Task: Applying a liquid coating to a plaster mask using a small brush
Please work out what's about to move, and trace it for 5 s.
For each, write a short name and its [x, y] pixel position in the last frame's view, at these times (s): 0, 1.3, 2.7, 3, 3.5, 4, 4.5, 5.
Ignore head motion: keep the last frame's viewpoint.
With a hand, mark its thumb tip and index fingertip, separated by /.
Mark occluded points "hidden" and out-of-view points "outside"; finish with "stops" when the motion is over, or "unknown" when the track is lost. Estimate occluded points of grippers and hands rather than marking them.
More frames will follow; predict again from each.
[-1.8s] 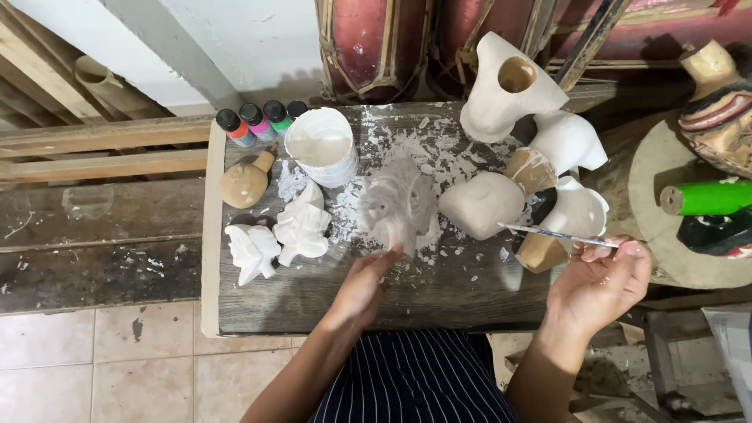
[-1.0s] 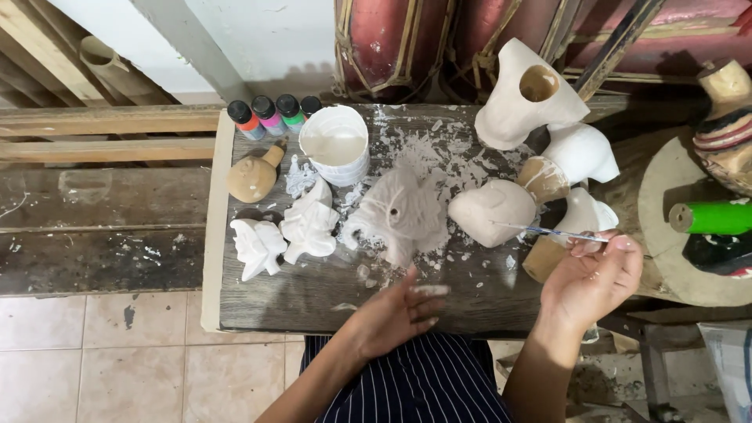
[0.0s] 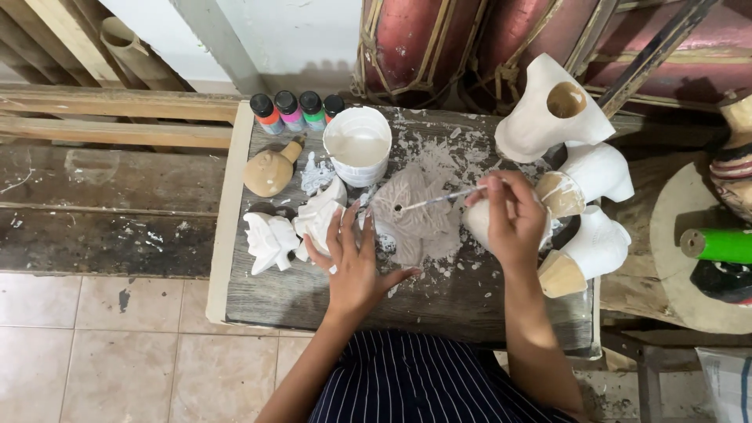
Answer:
small thin paintbrush: [449, 196] [472, 193] [460, 203] [458, 189] [444, 184] [429, 192] [428, 190] [419, 191]
left hand: [416, 277]/[368, 217] [432, 262]/[380, 219] [424, 264]/[374, 221] [423, 266]/[372, 219] stops
right hand: [494, 185]/[482, 187] [523, 186]/[509, 188] [500, 186]/[488, 195] [498, 172]/[488, 178] [475, 160]/[467, 174] [459, 162]/[447, 178] [457, 169]/[445, 183] [440, 168]/[428, 183]

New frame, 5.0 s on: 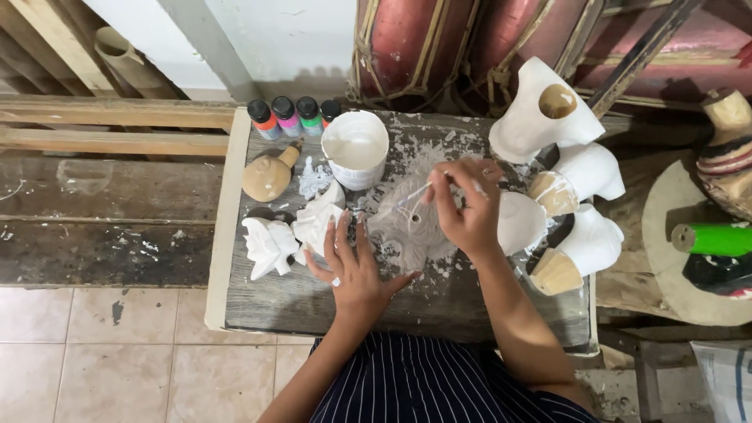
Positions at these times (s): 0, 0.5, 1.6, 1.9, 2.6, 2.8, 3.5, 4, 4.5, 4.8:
small thin paintbrush: [417, 193] [439, 187] [466, 171] [477, 173] [484, 182] [485, 183] [487, 182] [489, 196] [492, 187] [490, 184]
right hand: [437, 170]/[426, 186] [459, 168]/[450, 186] [503, 150]/[489, 163] [525, 156]/[510, 166] [521, 163]/[509, 178] [506, 167]/[496, 180] [524, 166]/[511, 173] [521, 166]/[513, 180] [525, 168]/[516, 181] [534, 175]/[522, 181]

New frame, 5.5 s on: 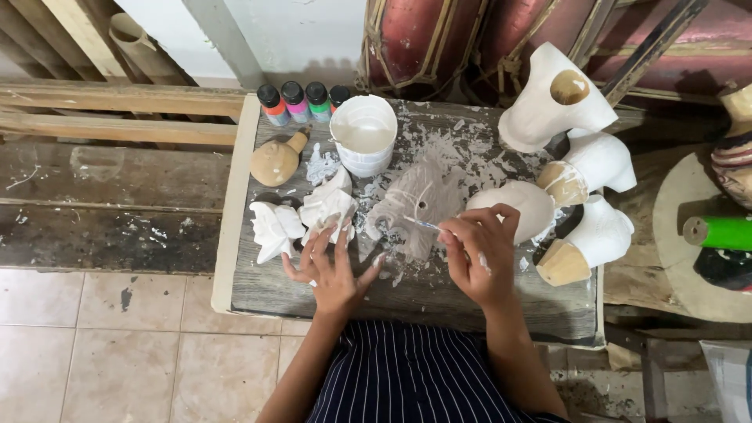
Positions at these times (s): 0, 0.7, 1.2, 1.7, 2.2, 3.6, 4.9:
small thin paintbrush: [431, 227] [412, 227] [414, 203] [428, 200] [445, 217] [471, 245] [443, 248]
left hand: [385, 252]/[345, 229] [387, 250]/[357, 226] [384, 249]/[357, 230] [377, 246]/[356, 229] [376, 243]/[355, 230] [395, 262]/[364, 235] [396, 257]/[366, 232]
right hand: [444, 232]/[438, 226] [427, 224]/[420, 228] [439, 198]/[429, 203] [448, 199]/[436, 203] [469, 214]/[459, 219] [501, 243]/[487, 247] [454, 243]/[447, 245]

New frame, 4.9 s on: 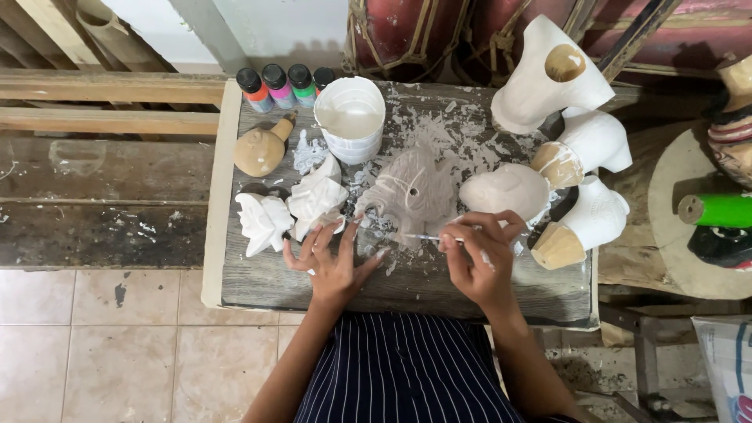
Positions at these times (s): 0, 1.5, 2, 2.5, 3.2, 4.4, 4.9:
small thin paintbrush: [435, 237] [434, 218] [455, 214] [448, 224] [454, 168] [436, 163] [466, 154]
left hand: [387, 248]/[356, 223] [383, 245]/[354, 223] [384, 244]/[355, 222] [385, 246]/[354, 223] [384, 247]/[354, 222] [383, 230]/[352, 208] [375, 224]/[346, 206]
right hand: [445, 233]/[438, 234] [451, 210]/[449, 219] [484, 205]/[470, 214] [473, 210]/[464, 221] [484, 157]/[473, 165] [465, 142]/[455, 161] [498, 146]/[483, 156]

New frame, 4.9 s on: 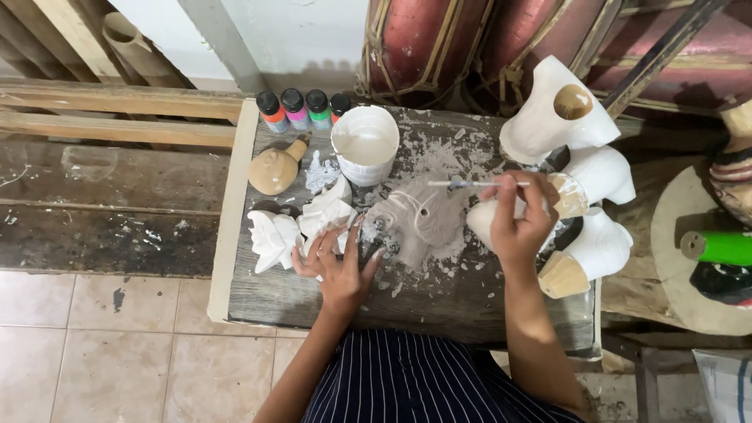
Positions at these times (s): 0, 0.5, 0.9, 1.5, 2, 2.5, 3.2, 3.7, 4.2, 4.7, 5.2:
small thin paintbrush: [476, 184] [469, 204] [492, 197] [494, 197] [472, 176] [420, 208] [394, 231] [380, 243] [383, 242] [409, 216] [409, 217]
right hand: [508, 179]/[493, 187] [498, 199]/[484, 209] [530, 196]/[512, 202] [528, 194]/[512, 205] [502, 173]/[490, 179] [443, 192]/[436, 206] [409, 224]/[401, 226] [382, 249]/[380, 253] [394, 242]/[390, 244] [419, 210]/[412, 215] [432, 207]/[428, 217]

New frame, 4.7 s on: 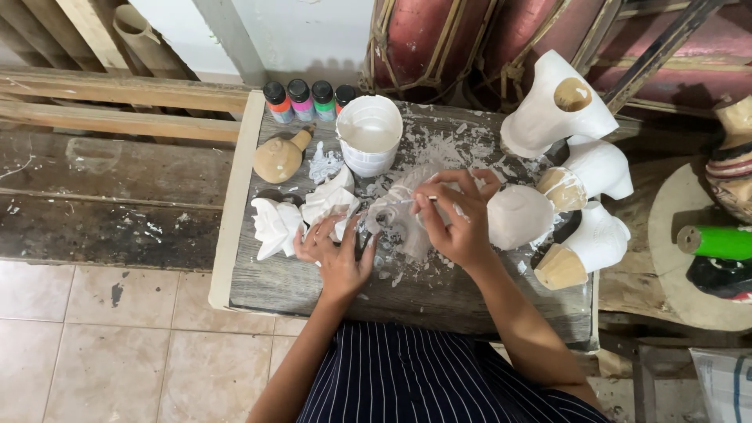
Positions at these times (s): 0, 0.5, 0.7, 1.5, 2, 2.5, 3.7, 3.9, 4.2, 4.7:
small thin paintbrush: [411, 202] [412, 204] [421, 201] [420, 208] [384, 217] [398, 211] [417, 204] [419, 194] [429, 201] [447, 193]
right hand: [422, 196]/[414, 202] [435, 193]/[430, 204] [444, 193]/[433, 200] [448, 203]/[440, 210] [393, 211]/[390, 215] [409, 200]/[404, 206] [431, 188]/[426, 192] [432, 185]/[429, 199] [446, 189]/[440, 202] [466, 192]/[453, 199]

